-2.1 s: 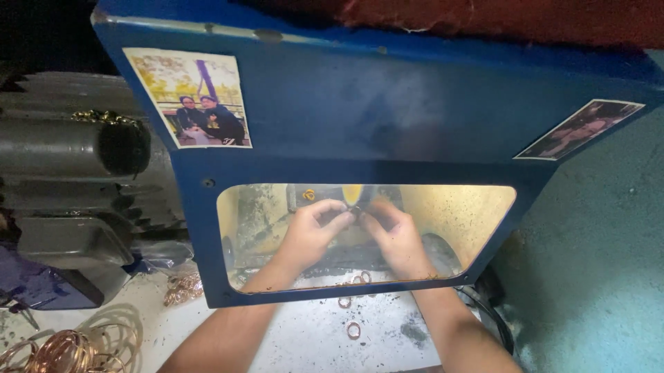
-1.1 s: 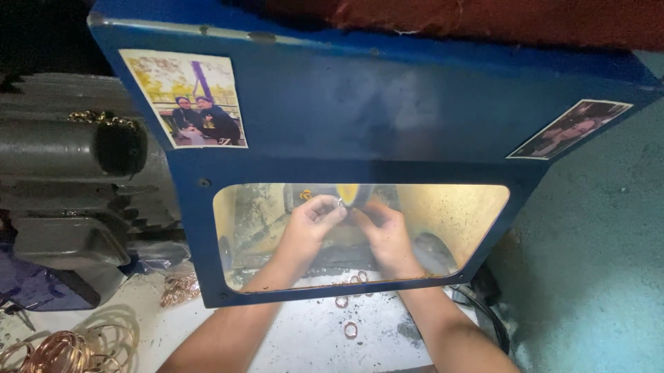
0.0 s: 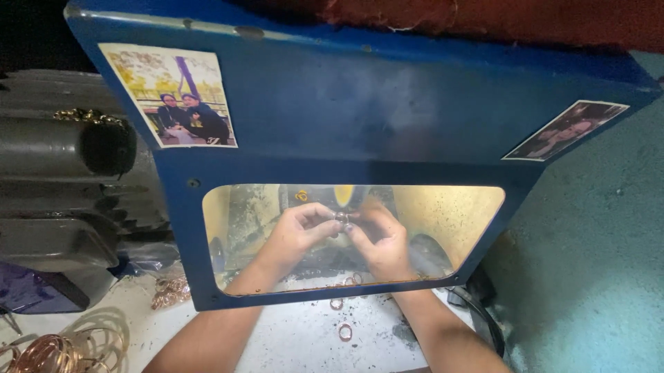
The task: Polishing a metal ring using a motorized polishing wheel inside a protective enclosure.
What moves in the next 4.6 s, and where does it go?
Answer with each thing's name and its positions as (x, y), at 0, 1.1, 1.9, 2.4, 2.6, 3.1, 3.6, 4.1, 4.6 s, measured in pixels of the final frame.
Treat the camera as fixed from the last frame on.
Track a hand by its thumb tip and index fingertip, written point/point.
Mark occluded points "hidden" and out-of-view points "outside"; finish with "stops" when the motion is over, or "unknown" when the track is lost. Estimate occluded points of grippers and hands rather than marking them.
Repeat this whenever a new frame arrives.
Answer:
left hand: (347, 224)/(345, 223) (340, 214)/(341, 211) (339, 213)/(341, 208) (347, 211)/(347, 206) (343, 209)/(343, 206) (344, 213)/(341, 207) (356, 231)/(347, 218) (348, 212)/(347, 211) (346, 220)/(340, 212)
right hand: (346, 222)/(348, 218) (340, 209)/(337, 215) (337, 207)/(336, 214) (348, 211)/(344, 210) (343, 209)/(341, 213) (337, 212)/(345, 205) (351, 221)/(349, 222) (345, 210)/(341, 212) (348, 218)/(349, 215)

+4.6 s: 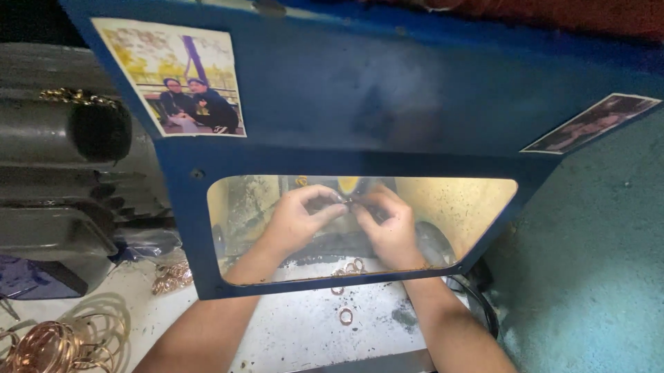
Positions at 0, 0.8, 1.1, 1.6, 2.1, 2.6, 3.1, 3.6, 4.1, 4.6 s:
rose-gold metal ring: (348, 202) (349, 206) (342, 194) (349, 216) (350, 215) (349, 212) (348, 213) (346, 213) (348, 210) (353, 206)
left hand: (348, 206)/(342, 198) (352, 212)/(349, 208) (347, 197)/(345, 200) (350, 221)/(348, 211) (346, 221)/(343, 212) (347, 219)/(344, 210) (348, 224)/(344, 207) (346, 218)/(343, 207) (347, 218)/(344, 208) (348, 209)/(350, 206)
right hand: (351, 205)/(351, 201) (353, 208)/(353, 210) (347, 197)/(343, 205) (350, 219)/(353, 213) (353, 216)/(352, 210) (351, 212)/(350, 207) (350, 216)/(353, 211) (348, 214)/(352, 205) (349, 213)/(352, 207) (354, 209)/(355, 208)

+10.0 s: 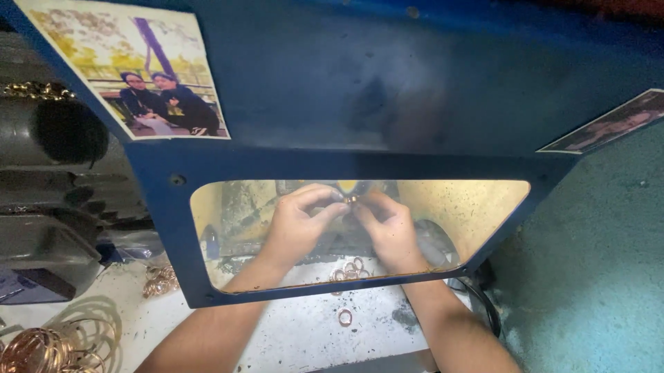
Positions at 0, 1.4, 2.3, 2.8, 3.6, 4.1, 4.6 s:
left hand: (347, 206)/(345, 196) (347, 211)/(348, 205) (350, 210)/(351, 208) (349, 206)/(349, 205) (352, 207)/(350, 208) (354, 212)/(350, 211) (349, 205)/(349, 203)
right hand: (352, 201)/(348, 199) (354, 205)/(353, 203) (356, 207)/(357, 205) stops

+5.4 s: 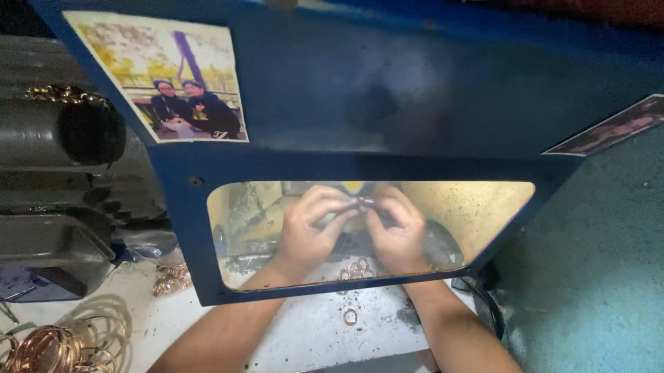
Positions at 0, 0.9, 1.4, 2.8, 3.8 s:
left hand: (358, 209)/(357, 208) (348, 195)/(345, 187) (352, 210)/(355, 204) (356, 208)/(358, 203) (354, 201)/(357, 198)
right hand: (364, 204)/(363, 204) (350, 192)/(349, 199) (356, 200)/(353, 199) (361, 203)/(362, 202) (361, 197)/(365, 198)

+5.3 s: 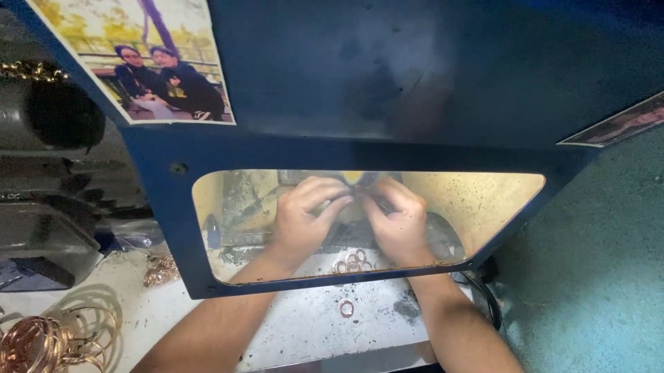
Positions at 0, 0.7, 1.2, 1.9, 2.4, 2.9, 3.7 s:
rose-gold metal ring: (354, 190) (356, 191) (355, 190) (354, 263) hidden hidden hidden
rose-gold metal ring: (347, 309) (347, 309) (347, 309) (347, 309) (347, 309) (336, 253) (321, 171)
left hand: (352, 196)/(354, 194) (349, 193)/(351, 192) (347, 193)/(348, 190) (332, 189)/(331, 206) (324, 179)/(330, 197) (330, 186)/(333, 195) (330, 181)/(321, 174)
right hand: (359, 188)/(360, 192) (355, 192)/(354, 192) (353, 189)/(351, 193) (350, 267)/(349, 261) (355, 328)/(352, 304) (362, 266)/(363, 257) (335, 202)/(335, 176)

